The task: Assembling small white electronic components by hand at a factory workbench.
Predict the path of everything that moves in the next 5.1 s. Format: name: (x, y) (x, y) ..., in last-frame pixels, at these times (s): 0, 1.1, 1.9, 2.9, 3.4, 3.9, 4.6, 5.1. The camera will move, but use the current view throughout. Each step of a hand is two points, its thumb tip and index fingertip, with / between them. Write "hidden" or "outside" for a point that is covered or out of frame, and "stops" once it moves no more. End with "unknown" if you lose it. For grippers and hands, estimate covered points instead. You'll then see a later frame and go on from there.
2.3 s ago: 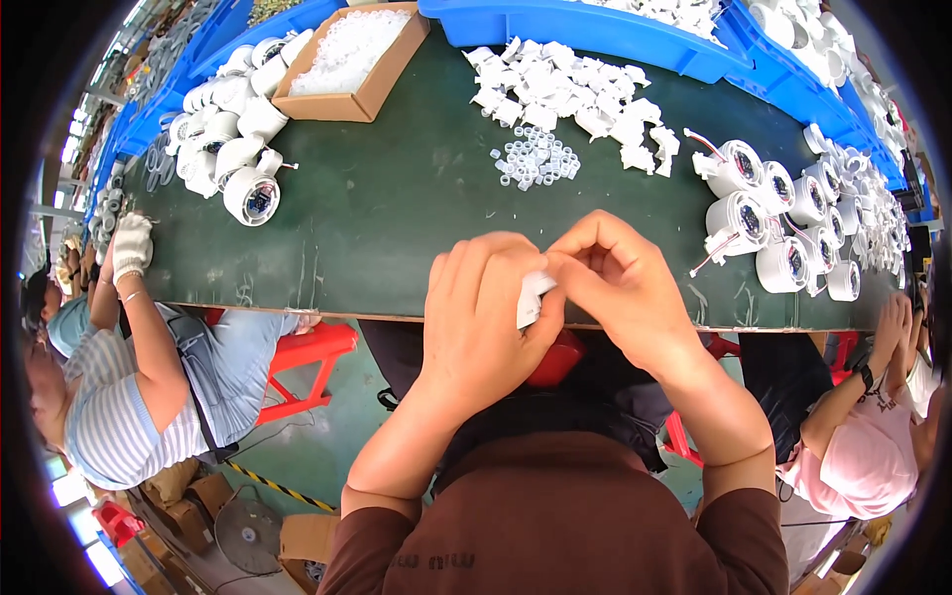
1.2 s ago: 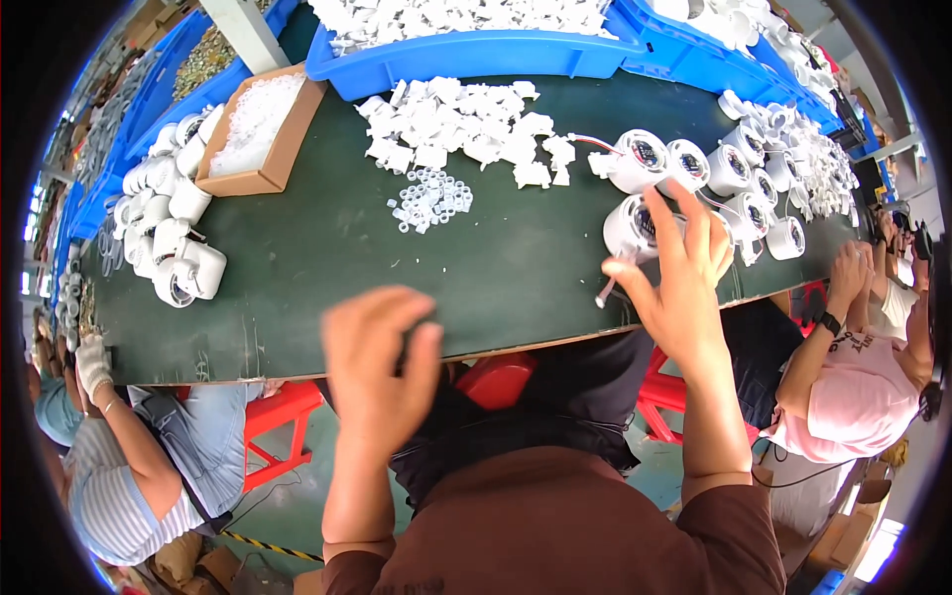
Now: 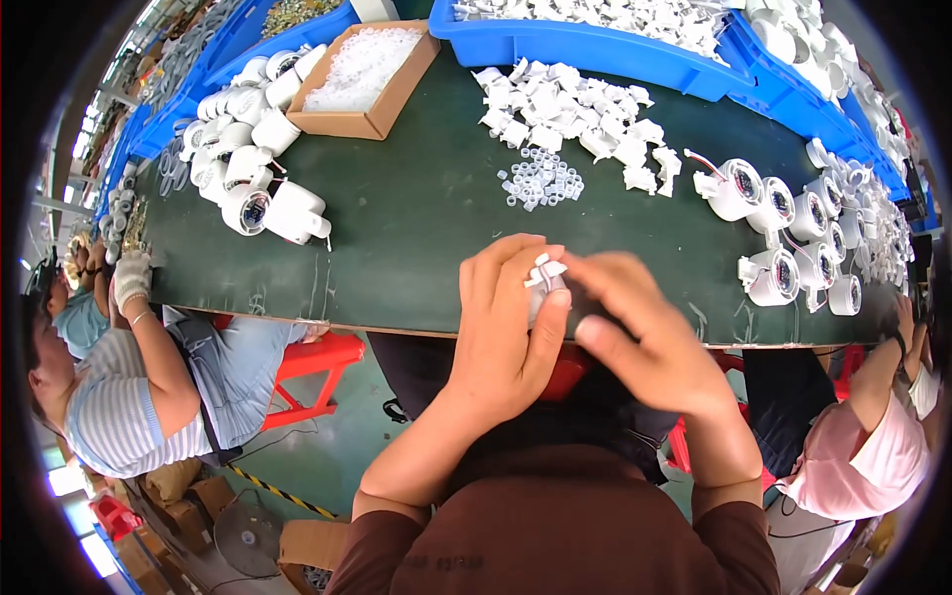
white cylindrical housing with wire: (541, 295) (532, 318) (554, 351) (501, 310) (506, 294) (509, 290) (493, 310) (501, 298)
small white plastic bracket cover: (640, 178) (640, 178) (578, 279) (554, 296) (538, 285) (531, 284) (501, 283) (520, 275)
left hand: (555, 298)/(545, 248) (547, 296)/(547, 289) (548, 310)/(566, 314) (512, 281)/(520, 262) (521, 300)/(520, 251) (533, 302)/(526, 261) (509, 295)/(512, 267) (517, 293)/(518, 265)
right hand: (581, 335)/(574, 247) (616, 248)/(616, 240) (585, 284)/(577, 258) (557, 321)/(543, 265) (548, 310)/(537, 255) (545, 314)/(539, 260) (540, 297)/(532, 266) (554, 220)/(547, 211)

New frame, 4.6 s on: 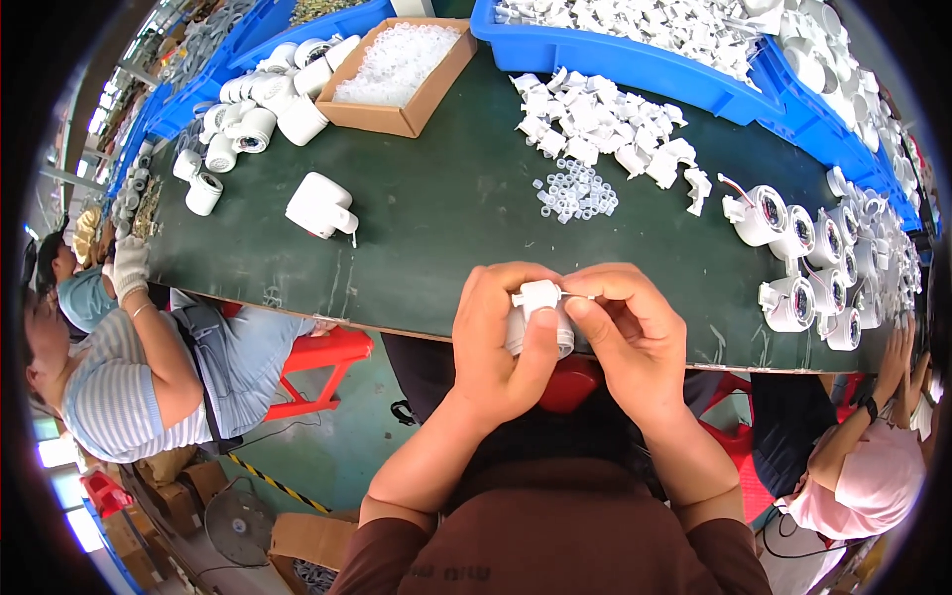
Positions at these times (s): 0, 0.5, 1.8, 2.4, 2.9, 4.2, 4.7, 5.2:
white cylindrical housing with wire: (535, 324) (544, 311) (565, 322) (474, 281) (310, 178) (304, 170) stops
white cylindrical housing with wire: (759, 214) (759, 214) (759, 214) (759, 214) (757, 196) (573, 326) (572, 331) (582, 356)
small white plastic bracket cover: (540, 296) (559, 289) (576, 305) (501, 260) (316, 146) (316, 138) stops
small white plastic bracket cover: (698, 184) (698, 184) (698, 184) (698, 184) (698, 184) (698, 184) (695, 192) (607, 292)
small translucent ring: hidden (574, 224) (584, 297) hidden hidden hidden hidden hidden
left hand: (541, 307)/(544, 278) (547, 305)/(551, 278) (577, 314)/(580, 288) (481, 273)/(478, 250) (329, 175)/(297, 153) (587, 308)/(588, 295) (586, 308)/(585, 304) (582, 323)/(593, 313)
right hand: (570, 311)/(566, 280) (588, 234)/(581, 225) (590, 296)/(585, 286) (652, 277)/(657, 254) (732, 223)/(772, 173) (605, 304)/(603, 297) (684, 201)/(699, 181) (619, 308)/(599, 264)

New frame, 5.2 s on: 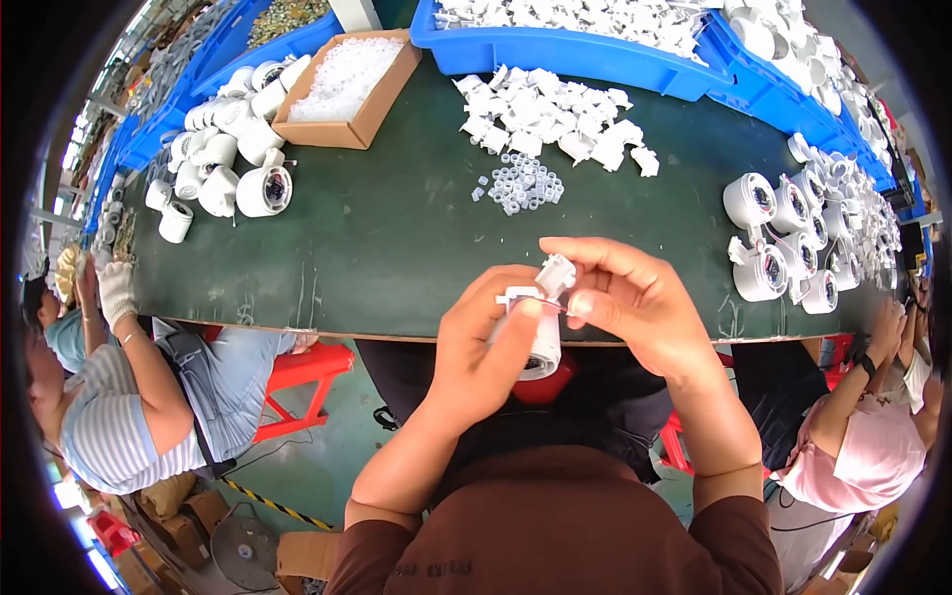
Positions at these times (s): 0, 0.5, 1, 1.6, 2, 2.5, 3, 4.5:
white cylindrical housing with wire: (538, 342) (529, 340) (506, 297) (514, 297) (496, 322) (492, 320) (517, 319) (278, 169)
white cylindrical housing with wire: (750, 199) (750, 199) (750, 199) (750, 199) (750, 199) (750, 199) (750, 199) (727, 197)
small white plastic bracket cover: (555, 277) (569, 264) (536, 291) (524, 285) (512, 298) (513, 299) (533, 296) hidden
small translucent ring: hidden hidden hidden hidden hidden (512, 207) (554, 292) hidden
left hand: (537, 310)/(548, 300) (520, 296)/(542, 299) (514, 294)/(519, 254) (530, 306)/(527, 267) (514, 313)/(509, 282) (511, 312)/(510, 277) (529, 311)/(527, 288) (355, 252)/(332, 205)
right hand: (571, 292)/(548, 251) (569, 285)/(563, 228) (540, 318)/(529, 264) (533, 315)/(533, 271) (543, 301)/(532, 288) (530, 213)/(522, 204) (563, 292)/(557, 278) (701, 214)/(735, 171)

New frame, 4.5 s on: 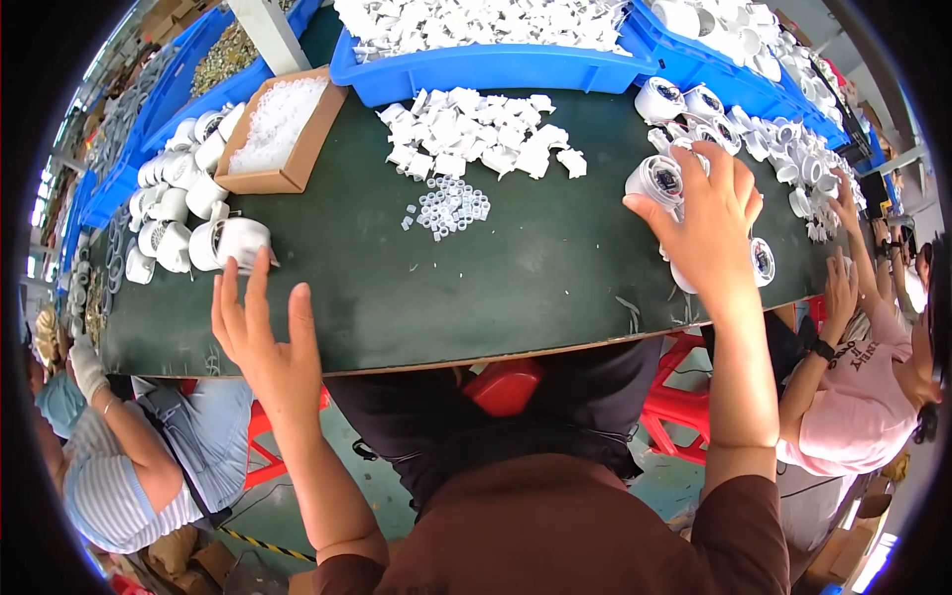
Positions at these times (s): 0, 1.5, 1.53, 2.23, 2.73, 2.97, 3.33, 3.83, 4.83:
white cylindrical housing with wire: (656, 184) (444, 344) (445, 343) (443, 348) (432, 349) (436, 347) (431, 344) (423, 341) (422, 351)
small white plastic bracket cover: hidden hidden hidden (534, 160) (545, 251) (551, 253) (562, 259) (508, 320) (430, 320)
left hand: (302, 294)/(273, 253) (462, 328)/(462, 307) (462, 327)/(463, 306) (464, 318)/(458, 310) (450, 319)/(448, 312) (450, 318)/(448, 311) (441, 314)/(442, 306) (430, 309)/(430, 297) (448, 328)/(430, 292)
right hand: (636, 205)/(665, 157) (486, 318)/(485, 306) (483, 317)/(482, 305) (548, 170)/(539, 147) (557, 224)/(557, 201) (545, 259)/(542, 238) (578, 269)/(561, 245) (514, 344)/(491, 296) (467, 330)/(446, 291)

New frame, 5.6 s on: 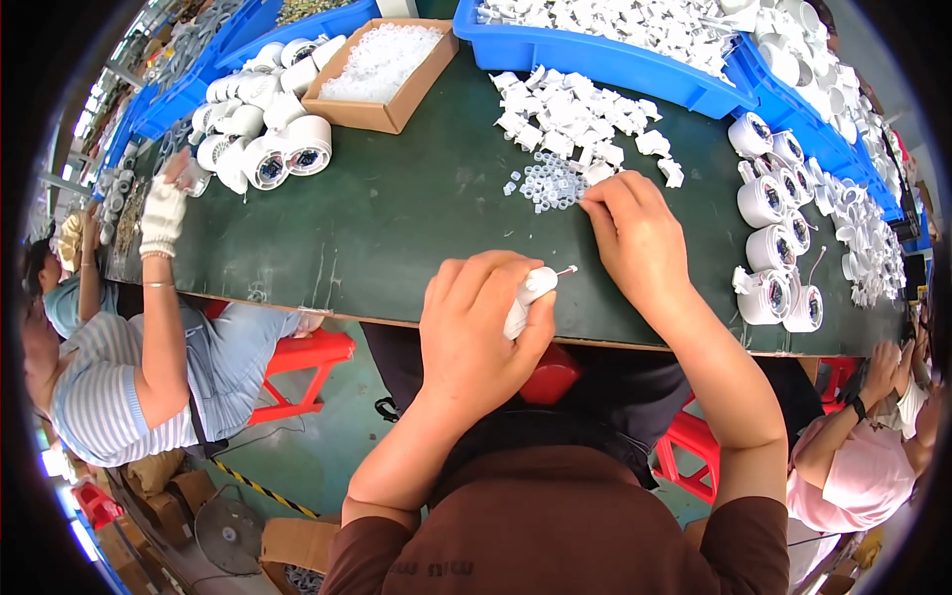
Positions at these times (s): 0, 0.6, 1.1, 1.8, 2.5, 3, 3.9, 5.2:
white cylindrical housing with wire: (522, 306) (541, 309) (547, 307) (529, 309) (288, 197) stops
white cylindrical housing with wire: (763, 296) (763, 296) (763, 296) (763, 296) (741, 297) (561, 281) (561, 306) (557, 332)
small white plastic bracket cover: (540, 281) (559, 289) (554, 292) (546, 290) hidden hidden hidden hidden
small white plastic bracket cover: (625, 183) (625, 183) (625, 183) (625, 183) (625, 183) (625, 183) (625, 183) (581, 276)
small translucent ring: (582, 202) (589, 278) (563, 284) (556, 284) hidden hidden hidden hidden
left hand: (532, 297)/(533, 271) (553, 306)/(556, 281) (552, 308)/(552, 273) (537, 302)/(540, 284) (536, 320)/(551, 292) (577, 291)/(549, 234) (562, 293)/(567, 273) (548, 302)/(558, 299)
right hand: (591, 205)/(595, 200) (598, 275)/(590, 264) (570, 287)/(565, 275) (565, 281)/(548, 271) (715, 325)/(763, 274) (563, 336)/(593, 266) (575, 293)/(578, 279) (581, 286)/(570, 239)

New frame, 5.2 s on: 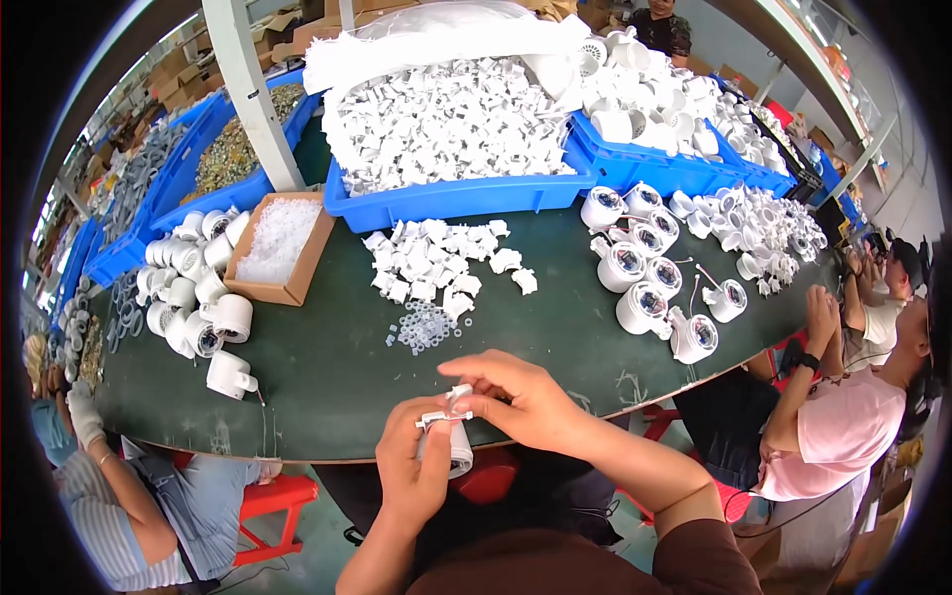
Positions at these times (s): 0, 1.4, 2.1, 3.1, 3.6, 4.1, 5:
white cylindrical housing with wire: (229, 373) (229, 373) (229, 373) (229, 373) (229, 373) (199, 363) (198, 342)
white cylindrical housing with wire: (454, 445) (420, 424) (444, 426) (442, 429) (434, 430) (259, 353) hidden
small white plastic bracket cover: (460, 397) (428, 410) (456, 406) (448, 416) (449, 410) hidden hidden
small translucent ring: (467, 321) (467, 321) (472, 320) (453, 406) (454, 404) hidden hidden
left hand: (438, 424)/(448, 419) (438, 426)/(429, 395) (456, 418)/(451, 396) (457, 421)/(444, 399) (454, 418)/(444, 406) (283, 350)/(251, 316) (278, 368)/(237, 331)
right hand: (465, 403)/(443, 371) (449, 431)/(435, 393) (481, 324)/(479, 313) (459, 409)/(455, 402) (463, 401)/(452, 399) (486, 396)/(478, 399) (582, 369)/(585, 356)

